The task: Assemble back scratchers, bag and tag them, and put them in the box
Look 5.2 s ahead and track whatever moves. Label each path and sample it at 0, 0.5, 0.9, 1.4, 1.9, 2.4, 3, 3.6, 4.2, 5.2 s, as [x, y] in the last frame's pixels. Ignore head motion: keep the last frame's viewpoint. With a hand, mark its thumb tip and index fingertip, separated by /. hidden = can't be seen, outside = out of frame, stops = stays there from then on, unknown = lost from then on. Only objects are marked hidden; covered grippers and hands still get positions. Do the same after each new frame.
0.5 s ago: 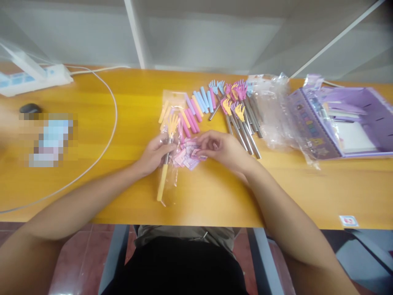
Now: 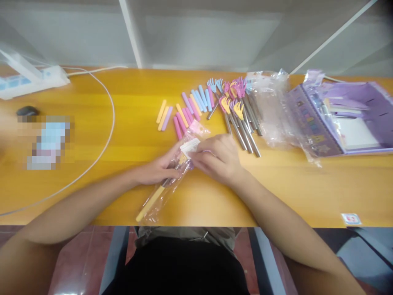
yellow back scratcher in clear bag: [168, 179] [167, 176] [162, 178] [153, 181] [155, 179] [155, 178] [157, 178] [157, 178] [156, 177] [158, 182]
pink paper tag: [190, 147] [209, 132] [204, 138] [203, 138] [199, 140] [202, 136] [190, 148] [184, 157] [188, 152] [205, 147]
left hand: [186, 177]/[196, 145] [184, 182]/[193, 143] [187, 154]/[185, 156] [184, 166]/[194, 144] [184, 159]/[193, 142] [186, 158]/[195, 140] [185, 156]/[193, 141] [185, 155]/[194, 140] [182, 153]/[190, 138] [186, 158]/[174, 141]
right hand: [192, 156]/[193, 158] [212, 131]/[211, 126] [199, 139]/[203, 134] [198, 138]/[200, 138] [196, 142]/[195, 142] [205, 137]/[199, 138] [200, 154]/[187, 154] [190, 161]/[185, 160] [196, 155]/[193, 154] [199, 147]/[199, 135]

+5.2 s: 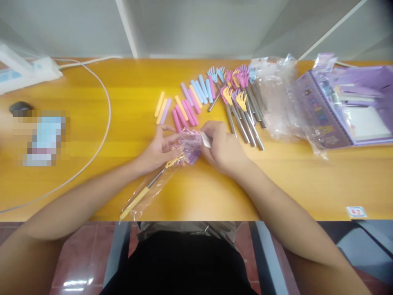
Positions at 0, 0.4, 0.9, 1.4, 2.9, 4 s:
pink paper tag: [205, 140] [203, 142] [219, 129] [205, 125] [197, 126] [195, 133]
left hand: [185, 152]/[172, 135] [187, 154]/[175, 135] [187, 162]/[196, 131] [183, 157]/[192, 127] [184, 157]/[186, 116] [183, 154]/[191, 124]
right hand: [199, 141]/[199, 128] [196, 142]/[196, 133] [215, 128]/[203, 130] [200, 132]/[202, 118] [200, 131]/[204, 126] [199, 133]/[204, 129]

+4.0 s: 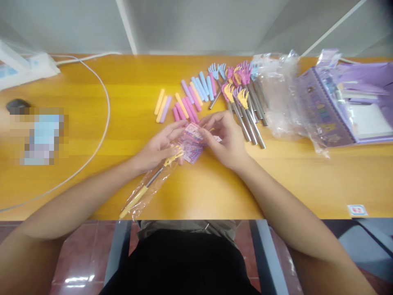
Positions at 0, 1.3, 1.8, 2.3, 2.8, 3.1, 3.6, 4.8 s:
pink paper tag: [195, 131] [194, 131] [193, 135] [192, 138] [190, 140] [188, 141] [190, 139] [185, 142]
left hand: [183, 152]/[191, 122] [182, 149]/[186, 121] [183, 155]/[191, 125] [184, 154]/[190, 128] [183, 154]/[190, 129] [183, 154]/[190, 128] [186, 153]/[192, 139] [190, 148]/[186, 148]
right hand: [199, 131]/[205, 127] [201, 129]/[197, 129] [204, 131]/[197, 130] [204, 136]/[201, 138] [203, 137]/[199, 142] [204, 137]/[197, 143] [207, 132]/[201, 137] [189, 143]/[183, 133]

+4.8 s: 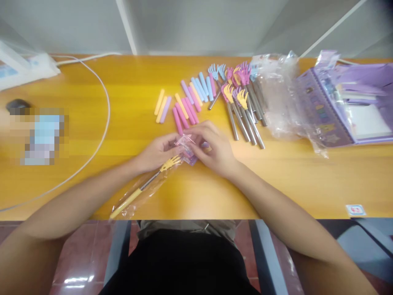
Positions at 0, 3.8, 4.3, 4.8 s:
yellow back scratcher in clear bag: [151, 179] [369, 99] [353, 110] [353, 110]
yellow handle grip: [159, 102] [159, 102] [156, 102] [149, 110]
telescopic metal rod with yellow claw: [252, 123] [252, 123] [252, 117] [261, 119]
left hand: [190, 148]/[186, 148] [150, 120]/[154, 127] [155, 118]/[160, 109] [146, 119]/[144, 111]
right hand: [189, 143]/[182, 134] [351, 68]/[337, 86] [248, 121]/[257, 125] [253, 124]/[261, 123]

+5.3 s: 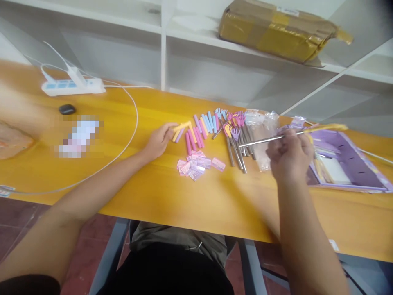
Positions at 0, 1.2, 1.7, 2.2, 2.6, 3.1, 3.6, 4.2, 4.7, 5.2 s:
yellow handle grip: [181, 126] [193, 164] [194, 151] [192, 158] [191, 156] [192, 158] [191, 166] [190, 166] [191, 163] [188, 160]
telescopic metal rod with yellow claw: [294, 134] [221, 162] [235, 165] [229, 169] [235, 167] [236, 167] [236, 170] [233, 170] [235, 166] [228, 164]
left hand: [172, 128]/[177, 127] [188, 163]/[195, 158] [185, 157]/[177, 157] [185, 164]/[202, 154] [185, 160]/[201, 153] [184, 162]/[200, 155] [189, 169]/[200, 166] [190, 169]/[201, 165] [191, 166]/[201, 160] [189, 164]/[196, 159]
right hand: [284, 131]/[281, 139] [223, 158]/[213, 159] [231, 155]/[233, 163] [226, 159]/[215, 163] [233, 156]/[223, 161] [232, 159]/[224, 162] [230, 162]/[223, 168] [226, 164]/[224, 169] [230, 157]/[224, 161] [243, 152]/[243, 162]

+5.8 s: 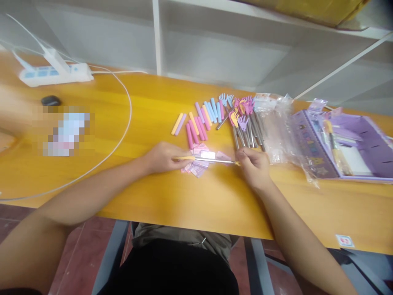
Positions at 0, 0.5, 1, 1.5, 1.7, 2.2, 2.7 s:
yellow handle grip: [185, 158] [185, 161] [187, 165] [185, 151] [187, 152] [183, 148] [165, 118]
telescopic metal rod with yellow claw: [224, 161] [219, 166] [216, 169] [212, 158] [212, 158] [211, 153] [224, 126]
left hand: [189, 161]/[192, 159] [191, 164]/[192, 162] [193, 168]/[196, 165] [190, 156]/[179, 151] [187, 154]/[189, 150] [182, 151]/[192, 148] [166, 118]/[170, 118]
right hand: [236, 151]/[240, 164] [226, 156]/[231, 170] [221, 159]/[227, 173] [219, 163]/[218, 159] [221, 163]/[214, 160] [226, 155]/[218, 152] [271, 132]/[270, 131]

